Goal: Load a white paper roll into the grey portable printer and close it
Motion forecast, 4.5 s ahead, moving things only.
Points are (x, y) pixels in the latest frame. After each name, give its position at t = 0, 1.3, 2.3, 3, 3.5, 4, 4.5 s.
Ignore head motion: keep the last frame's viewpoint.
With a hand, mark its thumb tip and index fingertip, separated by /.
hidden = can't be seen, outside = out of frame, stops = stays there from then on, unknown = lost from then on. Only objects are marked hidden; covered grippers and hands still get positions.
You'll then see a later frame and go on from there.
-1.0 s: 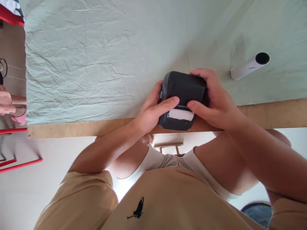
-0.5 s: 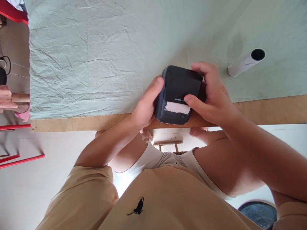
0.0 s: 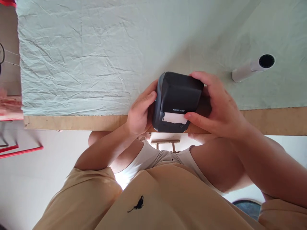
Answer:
white paper roll with narrow core: hidden (180, 98) (219, 82) (214, 78) stops
white paper roll with wide black core: (253, 68) (253, 68) (253, 68) (253, 68) (247, 68) (218, 79) (174, 95)
right hand: (183, 116)/(184, 77) (197, 85)/(192, 90) (197, 91)/(203, 84) (224, 75)/(246, 50) (226, 78)/(232, 54) unknown

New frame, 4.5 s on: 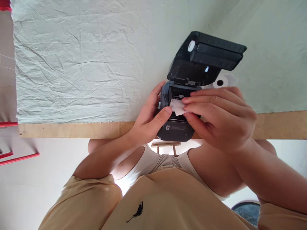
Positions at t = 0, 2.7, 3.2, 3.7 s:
left hand: (162, 112)/(168, 83) (160, 86)/(168, 98) unknown
right hand: (183, 106)/(183, 115) (182, 120)/(182, 105) (180, 121)/(190, 109) (202, 106)/(207, 101)

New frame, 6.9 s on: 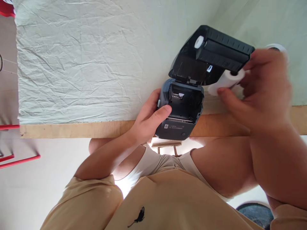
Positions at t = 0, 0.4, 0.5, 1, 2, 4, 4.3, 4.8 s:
white paper roll with narrow core: (228, 80) (206, 106) (198, 101) (180, 104) hidden (183, 116) (186, 107) (186, 112)
left hand: (169, 104)/(173, 94) (169, 106)/(175, 94) (169, 108)/(175, 94) (161, 115)/(171, 88) (176, 122)/(160, 77) (169, 104)/(174, 92) (168, 109)/(175, 90) (170, 113)/(178, 92)
right hand: (212, 92)/(228, 64) (191, 112)/(197, 102) (187, 107)/(195, 104) (187, 103)/(190, 116) (209, 108)/(194, 101) (200, 107)/(205, 89) (210, 95)/(212, 98) (191, 108)/(187, 109)

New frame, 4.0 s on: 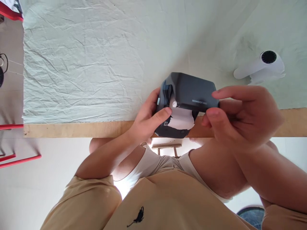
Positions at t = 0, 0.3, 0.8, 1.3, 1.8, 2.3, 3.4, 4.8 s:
grey portable printer: (183, 103) (180, 105) (181, 110) (177, 104) (178, 104) (179, 106) (177, 105) (180, 107)
white paper roll with narrow core: (182, 116) (185, 107) (186, 111) hidden (214, 86) (217, 84) stops
white paper roll with wide black core: (259, 66) (259, 66) (259, 66) (259, 66) (259, 66) (259, 66) (197, 105) hidden
left hand: (169, 105)/(174, 93) (168, 109)/(175, 91) (170, 113)/(179, 94) (166, 103)/(165, 82) (167, 103)/(166, 81) (168, 106)/(168, 83) (166, 105)/(166, 83) (173, 129)/(163, 79)
right hand: (200, 108)/(203, 90) (209, 96)/(211, 99) (191, 109)/(187, 110) (232, 82)/(220, 80) (199, 93)/(208, 77) (232, 62)/(255, 42) (192, 104)/(192, 109) (222, 101)/(209, 86)

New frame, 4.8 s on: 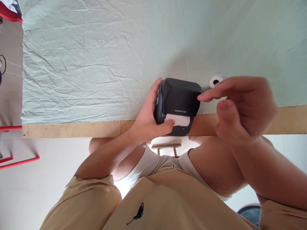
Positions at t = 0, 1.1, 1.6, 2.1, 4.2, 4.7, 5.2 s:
white paper roll with narrow core: (215, 82) (215, 82) (215, 82) (215, 82) (215, 82) (211, 92) hidden
white paper roll with wide black core: hidden hidden hidden (180, 104) (250, 65) stops
right hand: (218, 99)/(205, 84) (185, 113)/(187, 94) (180, 115)/(189, 98) (206, 97)/(194, 97) (205, 95)/(213, 70) (204, 98)/(198, 87) (203, 116)/(206, 104)

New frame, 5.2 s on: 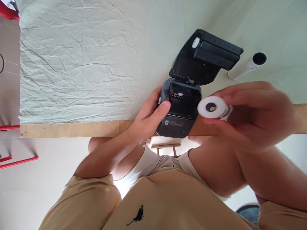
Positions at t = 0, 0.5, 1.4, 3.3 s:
white paper roll with narrow core: (213, 107) (179, 98) (180, 109) hidden
left hand: (172, 98)/(177, 87) (173, 104)/(178, 90) (182, 124)/(170, 76) (168, 107)/(173, 92)
right hand: (203, 115)/(206, 103) (183, 97)/(181, 105) (208, 98)/(232, 39) (182, 118)/(184, 82)

